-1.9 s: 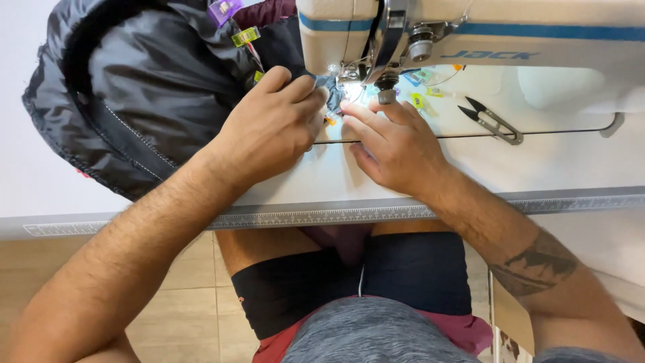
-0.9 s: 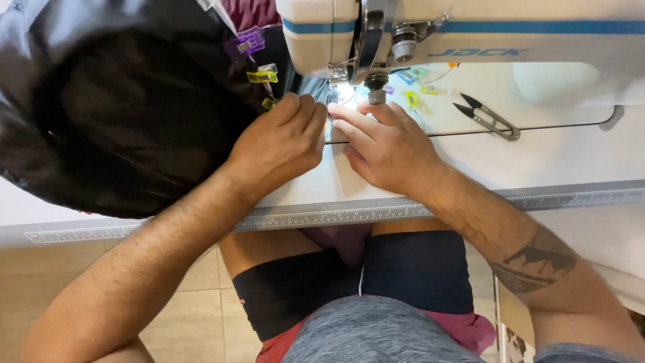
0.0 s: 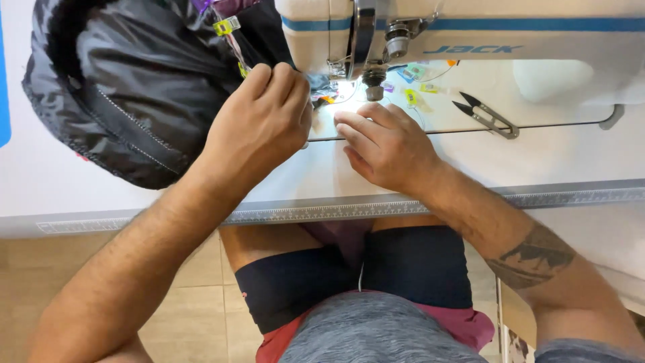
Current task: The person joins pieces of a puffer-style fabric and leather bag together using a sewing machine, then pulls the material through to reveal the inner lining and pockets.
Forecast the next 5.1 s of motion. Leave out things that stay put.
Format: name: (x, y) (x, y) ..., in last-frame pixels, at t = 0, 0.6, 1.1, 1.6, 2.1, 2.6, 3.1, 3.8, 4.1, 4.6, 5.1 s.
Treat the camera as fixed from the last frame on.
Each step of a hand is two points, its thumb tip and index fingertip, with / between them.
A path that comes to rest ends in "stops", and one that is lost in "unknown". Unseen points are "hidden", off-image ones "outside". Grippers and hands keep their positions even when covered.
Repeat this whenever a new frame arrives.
black and maroon puffer bag with red lining: (151, 86) (188, 99) (217, 115) (217, 133) (227, 145) (246, 147) (236, 147) (235, 142) (237, 149) (243, 152) (243, 150)
left hand: (304, 91)/(293, 101) (331, 140)/(322, 137) (331, 143)/(326, 140) (229, 87)/(252, 94) (253, 175)/(263, 130) (332, 137)/(331, 140) (321, 128)/(306, 125) (322, 137)/(305, 117) (322, 135)/(308, 122) (320, 139)/(304, 125) (315, 123)/(302, 122)
right hand: (346, 140)/(340, 127) (309, 193)/(315, 172) (341, 142)/(338, 113) (350, 142)/(341, 123) (347, 150)/(336, 121) (349, 146)/(335, 123) (355, 146)/(335, 123) (350, 136)/(347, 104) (349, 134)/(337, 108) (350, 137)/(340, 104) (351, 128)/(340, 113)

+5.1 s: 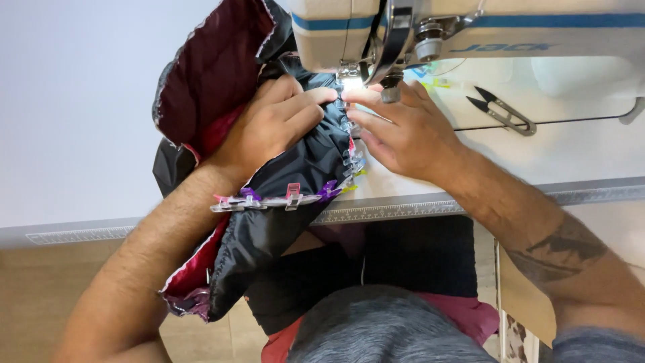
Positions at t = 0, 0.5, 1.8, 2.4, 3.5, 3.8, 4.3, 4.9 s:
black and maroon puffer bag with red lining: (247, 156) (248, 157) (248, 161) (258, 164) (255, 160) (258, 160) (257, 161) (240, 166)
orange sewing clip: (352, 104) (352, 104) (352, 104) (351, 107) (362, 101) (361, 97) (360, 92) (360, 92)
left hand: (326, 128)/(311, 125) (325, 120)/(310, 122) (333, 143)/(320, 123) (342, 154)/(324, 128) (331, 133)/(317, 127) (332, 133)/(316, 126) (332, 131)/(314, 126) (333, 144)/(310, 125)
right hand: (361, 128)/(349, 112) (363, 132)/(347, 107) (361, 128)/(355, 111) (360, 128)/(355, 108) (374, 114)/(377, 114) (368, 119)/(363, 109) (370, 129)/(362, 119) (375, 124)/(370, 130)

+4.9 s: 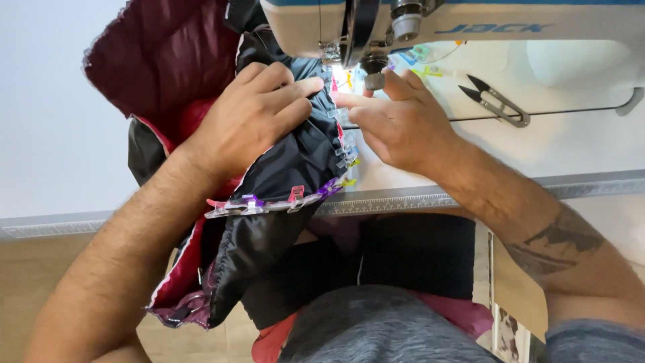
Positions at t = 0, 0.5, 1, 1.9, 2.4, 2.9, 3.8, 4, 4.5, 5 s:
black and maroon puffer bag with red lining: (222, 156) (219, 155) (218, 154) (217, 149) (224, 161) (224, 159) (221, 150) (223, 149) (224, 147) (227, 132)
left hand: (317, 135)/(295, 114) (308, 125)/(296, 114) (308, 120)/(293, 115) (311, 129)/(286, 121) (301, 110)/(281, 117) (303, 163)/(327, 133) (299, 151)/(315, 134) (303, 153)/(314, 139) (308, 150)/(315, 139) (303, 130)/(310, 120)
right hand: (364, 114)/(358, 120) (364, 114)/(358, 124) (365, 115)/(359, 123) (364, 115)/(351, 117) (361, 115)/(354, 114) (358, 121)/(357, 121) (354, 132)/(344, 132) (352, 136)/(345, 136) (352, 134)/(341, 125) (357, 118)/(334, 105)

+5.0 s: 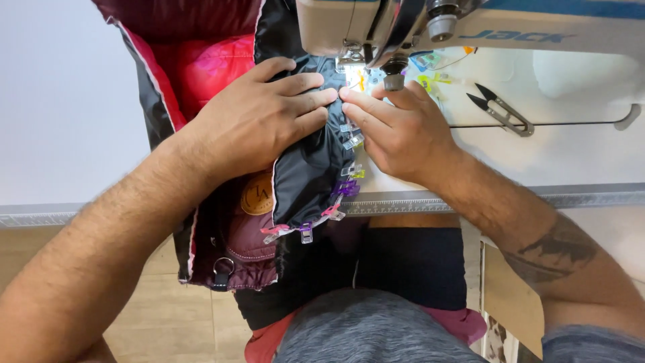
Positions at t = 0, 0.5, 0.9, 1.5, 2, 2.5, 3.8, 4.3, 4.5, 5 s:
black and maroon puffer bag with red lining: (237, 126) (243, 122) (239, 121) (243, 117) (242, 120) (242, 120) (243, 117) (240, 110) (240, 109) (245, 105)
blue sewing clip: (349, 127) (349, 127) (349, 127) (349, 127) (349, 127) (349, 127) (349, 127) (344, 115) (358, 107) (381, 92)
left hand: (314, 128)/(321, 119) (319, 139)/(330, 128) (308, 137)/(321, 129) (315, 139)/(335, 121) (313, 143)/(329, 126) (315, 146)/(326, 131) (304, 128)/(327, 109) (291, 137)/(331, 114) (294, 136)/(332, 114) (302, 140)/(325, 108)
right hand: (367, 119)/(345, 105) (374, 120)/(361, 120) (370, 123)/(353, 121) (365, 123)/(352, 118) (364, 126)/(352, 121) (368, 121)/(353, 115) (367, 108)/(356, 99) (372, 113)/(365, 121) (381, 122)/(375, 116) (396, 128)/(393, 117)

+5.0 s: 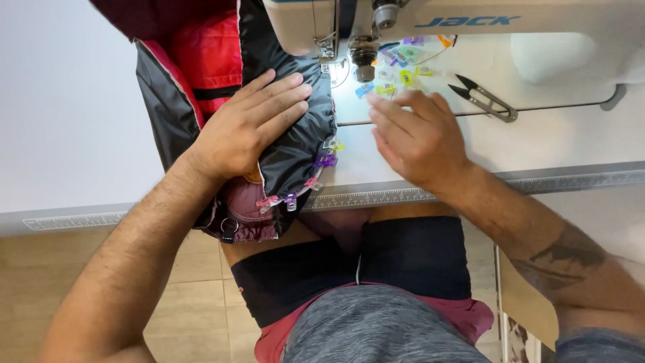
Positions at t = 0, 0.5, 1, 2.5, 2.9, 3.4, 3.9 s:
left hand: (286, 135)/(306, 105) (291, 137)/(301, 97) (262, 180)/(300, 110) (285, 142)/(306, 122) (277, 143)/(301, 105) (298, 164)/(320, 126) (295, 167)/(315, 127)
right hand: (374, 119)/(370, 109) (345, 128)/(333, 123) (349, 139)/(333, 121) (342, 137)/(328, 119) (344, 130)/(327, 104) (350, 120)/(342, 115) (342, 131)/(329, 112)

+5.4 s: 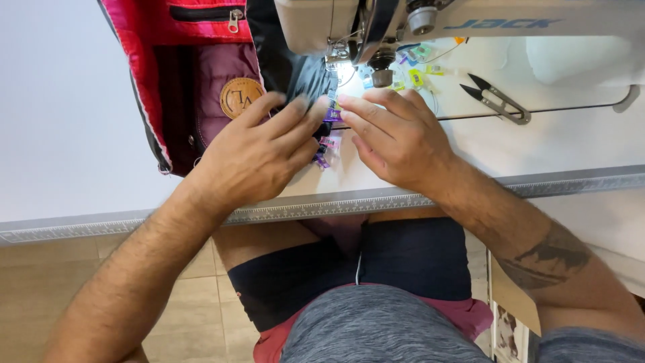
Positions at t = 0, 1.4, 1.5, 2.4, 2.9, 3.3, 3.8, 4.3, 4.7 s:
black and maroon puffer bag with red lining: (222, 71) (221, 69) (218, 70) (210, 77) (209, 79) (207, 77) (204, 80) (206, 71) (207, 72)
purple sewing clip: (332, 115) (332, 115) (332, 115) (327, 92) (359, 74) stops
left hand: (309, 148)/(306, 137) (282, 148)/(288, 135) (282, 149)/(290, 134) (299, 138)/(308, 114) (305, 137)/(317, 97) (311, 138)/(320, 97) (312, 136)/(318, 90) (318, 130)/(318, 98) (319, 126)/(317, 107)
right hand: (351, 126)/(341, 113) (350, 132)/(327, 106) (350, 132)/(327, 107) (356, 115)/(340, 105) (366, 107)/(364, 94) (349, 122)/(329, 105) (345, 112)/(328, 95) (358, 112)/(342, 108) (357, 114)/(340, 108)

